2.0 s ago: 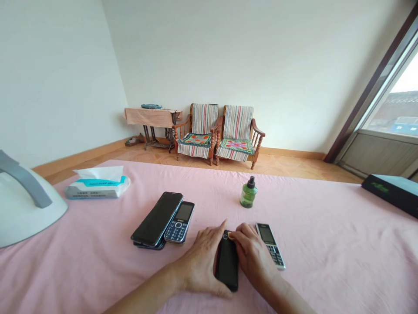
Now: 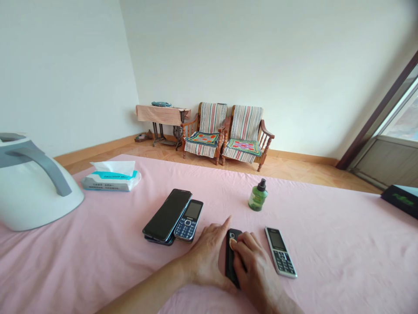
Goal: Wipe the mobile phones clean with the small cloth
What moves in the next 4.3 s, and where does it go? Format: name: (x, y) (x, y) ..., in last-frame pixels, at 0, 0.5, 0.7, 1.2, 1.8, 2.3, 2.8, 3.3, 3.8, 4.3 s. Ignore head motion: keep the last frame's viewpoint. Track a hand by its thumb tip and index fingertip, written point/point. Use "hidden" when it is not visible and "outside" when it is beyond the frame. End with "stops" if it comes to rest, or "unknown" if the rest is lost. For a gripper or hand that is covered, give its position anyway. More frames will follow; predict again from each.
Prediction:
small yellow cloth: (233, 243) (237, 234) (231, 232) (235, 233) (229, 232) (230, 234) (231, 252) (234, 264) (233, 249) (234, 255)
left hand: (236, 299)/(231, 217) (237, 299)/(231, 218) (238, 298)/(231, 222) (236, 299)/(233, 235) stops
right hand: (239, 250)/(229, 251) (243, 242)/(232, 241) (241, 240)/(229, 238) (243, 241)/(232, 237) (239, 241)/(227, 236) (239, 242)/(225, 240) (241, 255)/(231, 264) (242, 263)/(234, 276) (245, 256)/(230, 259) (247, 258)/(231, 261)

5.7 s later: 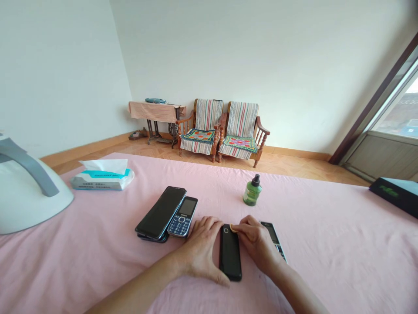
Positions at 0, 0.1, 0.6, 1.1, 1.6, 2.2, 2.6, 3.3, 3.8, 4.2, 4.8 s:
small black touchscreen phone: (230, 252) (230, 252) (230, 254) (230, 252) (231, 251) (228, 254) (230, 250) (228, 249) (226, 243) (231, 243) (231, 243)
small yellow cloth: (233, 228) (233, 234) (230, 247) (234, 245) (236, 272) (225, 243) (235, 287) (250, 263) (252, 260) (244, 230) (234, 246)
left hand: (230, 287)/(228, 230) (230, 288)/(227, 230) (229, 288)/(228, 231) (229, 287)/(228, 229) (229, 287)/(228, 227) (227, 291)/(229, 232) (228, 289)/(230, 228) (228, 283)/(230, 229) (229, 265)/(234, 236) (230, 266)/(234, 250) (230, 264)/(238, 252)
right hand: (240, 231)/(230, 231) (239, 236)/(230, 242) (243, 248)/(228, 250) (239, 245)/(237, 262) (246, 276)/(234, 283) (235, 249)/(222, 249) (248, 290)/(233, 293) (239, 241)/(239, 247) (245, 238)/(241, 242) (248, 235)/(241, 233) (243, 250)/(232, 248)

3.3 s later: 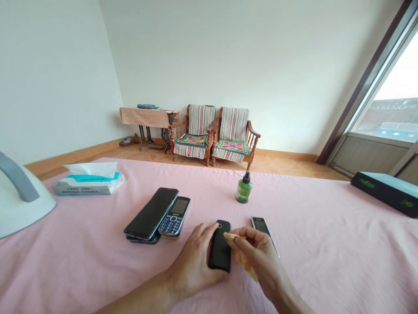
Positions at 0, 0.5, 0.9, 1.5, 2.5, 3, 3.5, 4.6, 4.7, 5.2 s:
small black touchscreen phone: (221, 246) (218, 239) (223, 239) (223, 239) (219, 232) (229, 230) (263, 229) (274, 231) (278, 230) (283, 229)
small yellow cloth: (240, 255) (242, 251) (235, 225) (226, 240) (231, 237) (255, 272) (295, 285) (292, 247) (295, 247) (316, 248)
left hand: (221, 279)/(221, 225) (221, 260)/(225, 231) (222, 261)/(225, 244) (221, 258)/(229, 246) (217, 239)/(219, 242) (229, 235)/(226, 241) (271, 237)/(262, 241) (277, 251)/(283, 225) (282, 249)/(287, 226) (277, 264)/(276, 232)
right hand: (230, 233)/(230, 241) (235, 230)/(231, 235) (239, 228)/(232, 227) (234, 243)/(223, 242) (238, 243)/(228, 241) (258, 269)/(253, 274) (293, 258)/(282, 255) (283, 227)/(280, 229) (286, 227)/(282, 228) (304, 231)/(298, 229)

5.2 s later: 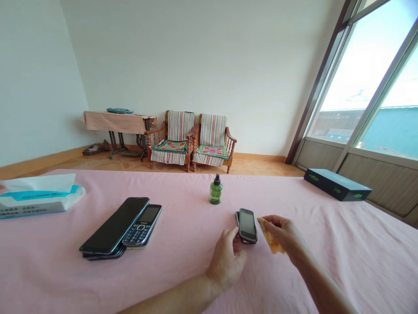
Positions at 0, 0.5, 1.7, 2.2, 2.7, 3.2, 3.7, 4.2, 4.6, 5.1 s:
small yellow cloth: (271, 236) (267, 234) (263, 234) (260, 235) (258, 224) (206, 229) (207, 231) (208, 231) (213, 229) (211, 229)
blue keypad phone with silver trim: (142, 225) (142, 225) (142, 225) (142, 225) (142, 225) (142, 225) (144, 229) (162, 226) (194, 248) (192, 246)
left hand: (240, 256)/(241, 228) (246, 258)/(243, 222) (257, 255)/(249, 221) (253, 254)/(244, 219) (219, 281)/(230, 236) (155, 249)/(164, 205) (132, 267)/(164, 206) (159, 264)/(182, 199) (198, 293)/(205, 213) (193, 284)/(195, 237)
right hand: (262, 223)/(259, 223) (257, 217)/(256, 221) (258, 219)/(253, 219) (254, 218)/(250, 219) (255, 216)/(252, 214) (208, 232)/(205, 230) (209, 234)/(206, 233) (208, 233)/(205, 233) (214, 229)/(210, 229) (212, 230)/(209, 231)

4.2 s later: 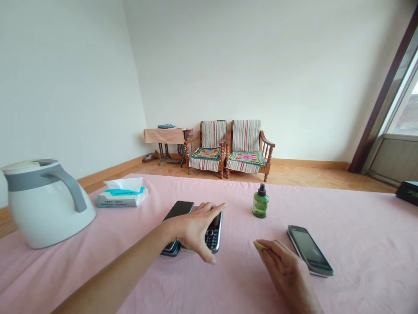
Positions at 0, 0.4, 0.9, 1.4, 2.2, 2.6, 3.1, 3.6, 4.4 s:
small yellow cloth: (259, 247) (266, 245) (263, 245) (257, 249) (246, 261) (242, 264) (249, 266) stops
blue keypad phone with silver trim: (213, 231) (246, 263) stops
left hand: (212, 270)/(227, 206) outside/(252, 225) (248, 305)/(244, 250) (245, 301)/(251, 287) (244, 298)/(249, 293) (243, 298)/(250, 293) (243, 299)/(250, 283) (248, 307)/(242, 253) (250, 304)/(243, 254)
right hand: (260, 249)/(256, 248) (267, 246)/(262, 245) (265, 246)/(260, 247) (260, 251)/(254, 247) (253, 267)/(247, 277) (252, 266)/(244, 277) (256, 271)/(247, 279) (254, 270)/(243, 276) (259, 271)/(246, 273)

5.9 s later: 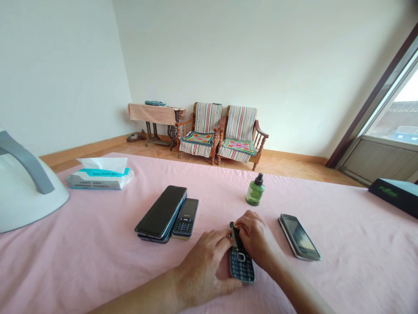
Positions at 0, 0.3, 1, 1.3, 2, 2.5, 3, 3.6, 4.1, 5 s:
small yellow cloth: (236, 226) (236, 227) (240, 226) (241, 226) (238, 225) (237, 225) (236, 224) (232, 225) (234, 232) (235, 240)
left hand: (242, 293)/(241, 243) (243, 292)/(242, 245) (244, 292)/(242, 245) (243, 292)/(241, 245) (241, 292)/(241, 244) (241, 292)/(241, 245) (240, 291)/(241, 244) (241, 292)/(241, 245) (242, 294)/(238, 258) (241, 294)/(232, 266)
right hand: (245, 228)/(236, 231) (245, 228)/(237, 233) (245, 228)/(237, 231) (246, 228)/(238, 232) (246, 228)/(236, 230) (245, 227)/(236, 230) (243, 225)/(234, 230) (240, 229)/(231, 235) (241, 235)/(231, 237) (244, 240)/(235, 245)

